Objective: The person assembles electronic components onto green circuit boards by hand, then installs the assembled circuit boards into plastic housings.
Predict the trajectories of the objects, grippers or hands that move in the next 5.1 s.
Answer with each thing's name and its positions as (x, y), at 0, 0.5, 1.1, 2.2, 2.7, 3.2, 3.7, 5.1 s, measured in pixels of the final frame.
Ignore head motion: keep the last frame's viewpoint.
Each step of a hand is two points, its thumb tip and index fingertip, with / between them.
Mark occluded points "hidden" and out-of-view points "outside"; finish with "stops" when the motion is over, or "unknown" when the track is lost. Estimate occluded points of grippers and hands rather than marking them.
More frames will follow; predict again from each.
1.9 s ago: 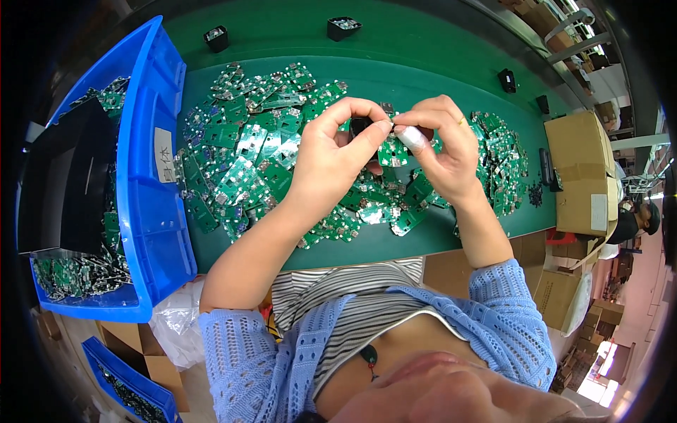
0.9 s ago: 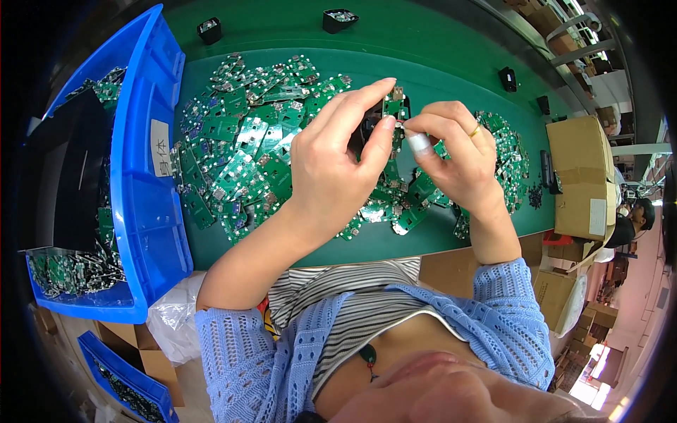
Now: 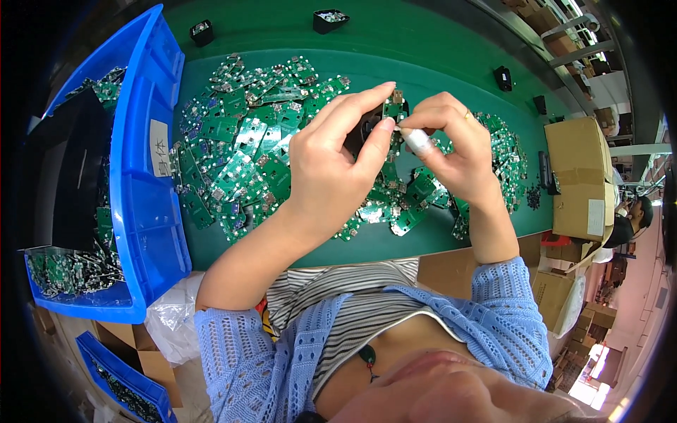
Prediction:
black plastic housing: (370, 125) (368, 128) (378, 115) (378, 111) (394, 113) (385, 113) (379, 102) (421, 32)
green circuit board: (394, 113) (389, 113) (395, 108) (381, 139) (404, 106) (397, 108) (380, 101) (417, 30)
left hand: (385, 124)/(387, 93) (383, 122)/(387, 90) (387, 120)/(393, 95) (381, 130)/(374, 96) (389, 114)/(383, 91) (389, 121)/(376, 88) (380, 113)/(370, 74) (370, 126)/(362, 86)
right hand: (410, 136)/(409, 120) (403, 134)/(401, 122) (397, 116)/(405, 84) (394, 163)/(394, 146) (413, 120)/(416, 115) (408, 125)/(405, 118) (391, 132)/(405, 77) (449, 34)/(465, 28)

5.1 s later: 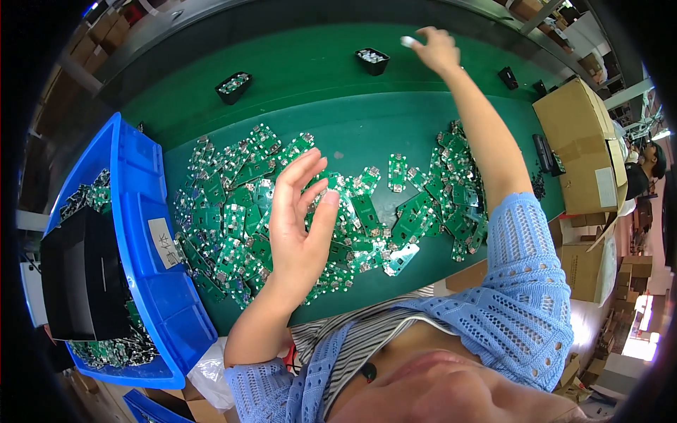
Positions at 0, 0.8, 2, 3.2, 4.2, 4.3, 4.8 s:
black plastic housing: hidden (335, 180) (336, 198) (334, 206) (322, 210) (324, 207) (317, 200)
green circuit board: hidden hidden (368, 194) (362, 196) (357, 213) (363, 212) (353, 201)
left hand: (331, 191)/(314, 151) (323, 178)/(320, 150) (341, 180)/(346, 175) (353, 188)/(347, 171) (349, 190)/(346, 181) (351, 188)/(352, 182) (342, 180)/(339, 161)
right hand: (407, 42)/(422, 29) (397, 146)/(378, 116) (402, 184)/(392, 135) (380, 196)/(373, 183) (369, 194)/(362, 182) (371, 188)/(366, 181) (372, 186)/(369, 174)

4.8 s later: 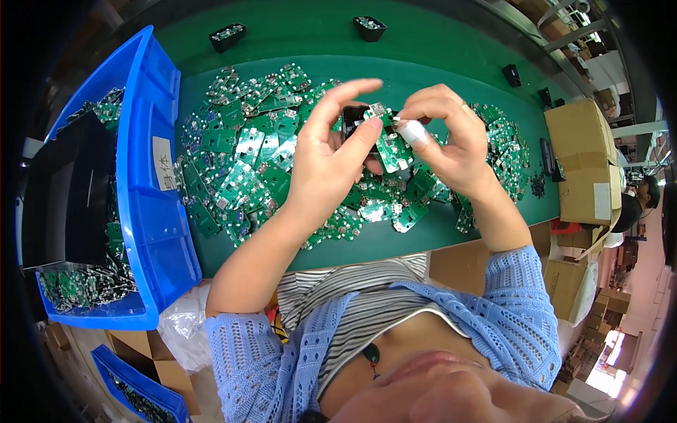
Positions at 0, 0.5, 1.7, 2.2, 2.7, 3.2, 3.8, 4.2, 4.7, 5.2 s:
black plastic housing: (358, 125) (346, 125) (344, 127) (347, 128) (337, 128) (335, 125) (342, 131) (350, 112) (377, 116) (373, 116)
green circuit board: (387, 139) (373, 127) (375, 130) (372, 123) (367, 117) (372, 121) (369, 118) (384, 108) (371, 149) (372, 155)
left hand: (382, 114)/(380, 98) (364, 115)/(360, 95) (369, 120)/(363, 104) (368, 118)/(363, 101) (365, 115)/(360, 95) (366, 115)/(361, 97) (368, 112)/(361, 97) (367, 100)/(363, 80) (385, 124)/(377, 108) (377, 121)/(363, 113)
right hand: (406, 130)/(409, 114) (406, 141)/(404, 126) (400, 147)/(393, 116) (381, 126)/(379, 98) (379, 113)/(372, 97) (396, 127)/(399, 87) (383, 116)/(381, 104) (409, 109)/(408, 91) (407, 150)/(418, 127) (397, 157)/(388, 147)

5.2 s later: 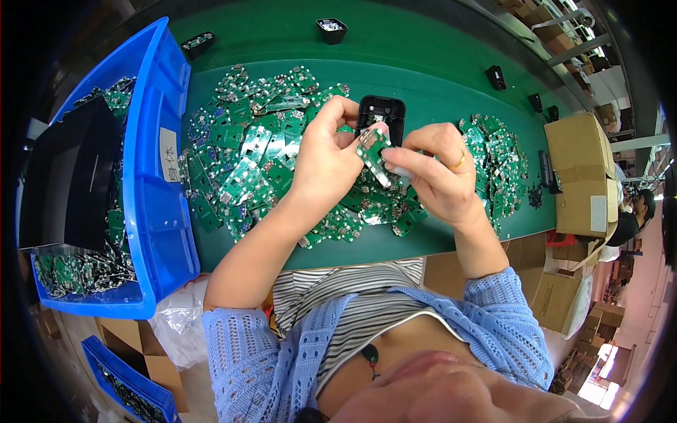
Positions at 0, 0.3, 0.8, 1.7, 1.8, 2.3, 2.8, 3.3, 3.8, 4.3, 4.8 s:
black plastic housing: (380, 119) (389, 113) (385, 109) (378, 118) (382, 116) (412, 47) (393, 46) stops
green circuit board: (378, 157) (402, 116) (387, 107) (379, 114) (382, 112) (413, 46) (395, 41) stops
black plastic housing: (496, 77) (496, 77) (496, 77) (496, 77) (496, 77) (496, 77) (487, 69) (390, 130) (165, 315) (332, 246) (358, 126)
left hand: (383, 125)/(369, 117) (381, 116)/(380, 102) (378, 123)/(370, 94) (374, 124)/(366, 105) (374, 123)/(364, 109) (381, 129)/(360, 86) (358, 125)/(352, 92) (372, 109)/(374, 100) (368, 103)/(366, 83) (409, 149)/(413, 136) (353, 98)/(351, 91)
right hand: (400, 161)/(392, 150) (414, 129)/(413, 118) (390, 135)/(404, 88) (388, 138)/(385, 107) (386, 133)/(382, 106) (402, 45)/(409, 51) (481, 77)/(495, 67) (395, 145)/(373, 110) (416, 137)/(409, 123) (426, 116)/(413, 103) (397, 106)/(387, 96)

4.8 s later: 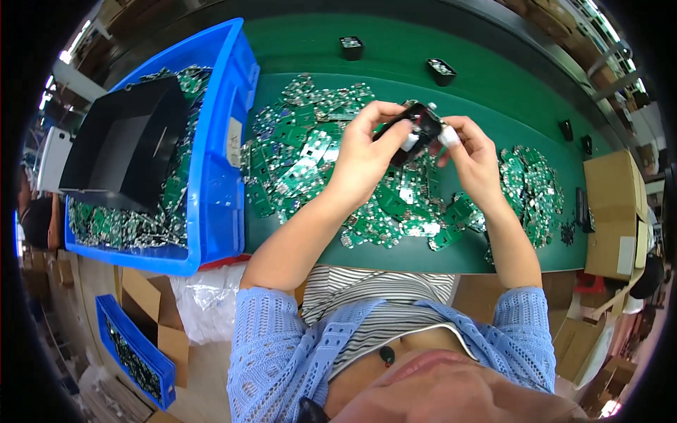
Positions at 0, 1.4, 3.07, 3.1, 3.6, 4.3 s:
green circuit board: hidden (431, 113) (418, 136) (417, 136) (419, 118) (425, 139)
left hand: (407, 119)/(405, 112) (398, 125)/(394, 119) (417, 133)/(417, 121) (415, 132)/(416, 120) (420, 138)/(427, 125) (418, 129)/(418, 109)
right hand: (445, 130)/(437, 121) (462, 122)/(455, 112) (439, 128)/(440, 122) (439, 126)/(441, 120) (442, 143)/(445, 131) (447, 145)/(447, 134)

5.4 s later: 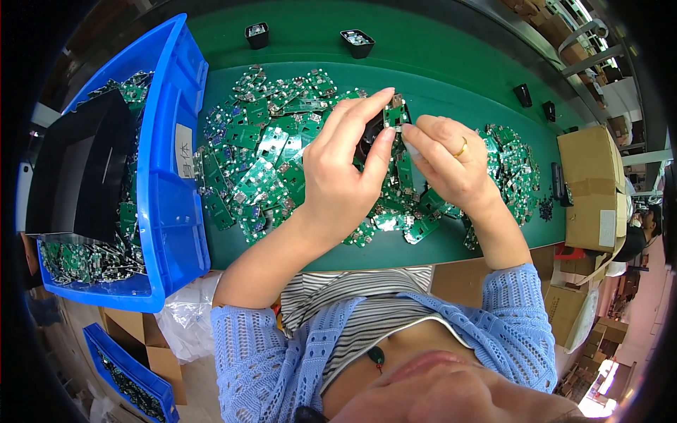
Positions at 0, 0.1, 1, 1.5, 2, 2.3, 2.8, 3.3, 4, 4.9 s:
black plastic housing: (374, 129) (373, 128) (375, 131) (378, 115) (390, 133) (385, 129) (392, 131) (386, 124) (388, 120) (378, 123)
green circuit board: (396, 118) (394, 119) (394, 115) (392, 107) (381, 162) (389, 160) (405, 126) (395, 121) (387, 118) (377, 121)
left hand: (388, 132)/(390, 96) (388, 131)/(390, 96) (384, 127)/(391, 93) (386, 119)/(378, 88) (401, 134)/(404, 117) (398, 144)/(402, 114) (395, 126)/(400, 103) (404, 134)/(391, 94) (392, 130)/(383, 91) (381, 123)/(376, 88)
right hand: (412, 145)/(410, 128) (410, 143)/(407, 127) (398, 115)/(400, 100) (411, 117)/(415, 93) (407, 171)/(412, 144) (415, 165)/(412, 142) (420, 135)/(418, 126) (418, 140)/(409, 126) (403, 147)/(407, 109) (394, 145)/(393, 98)

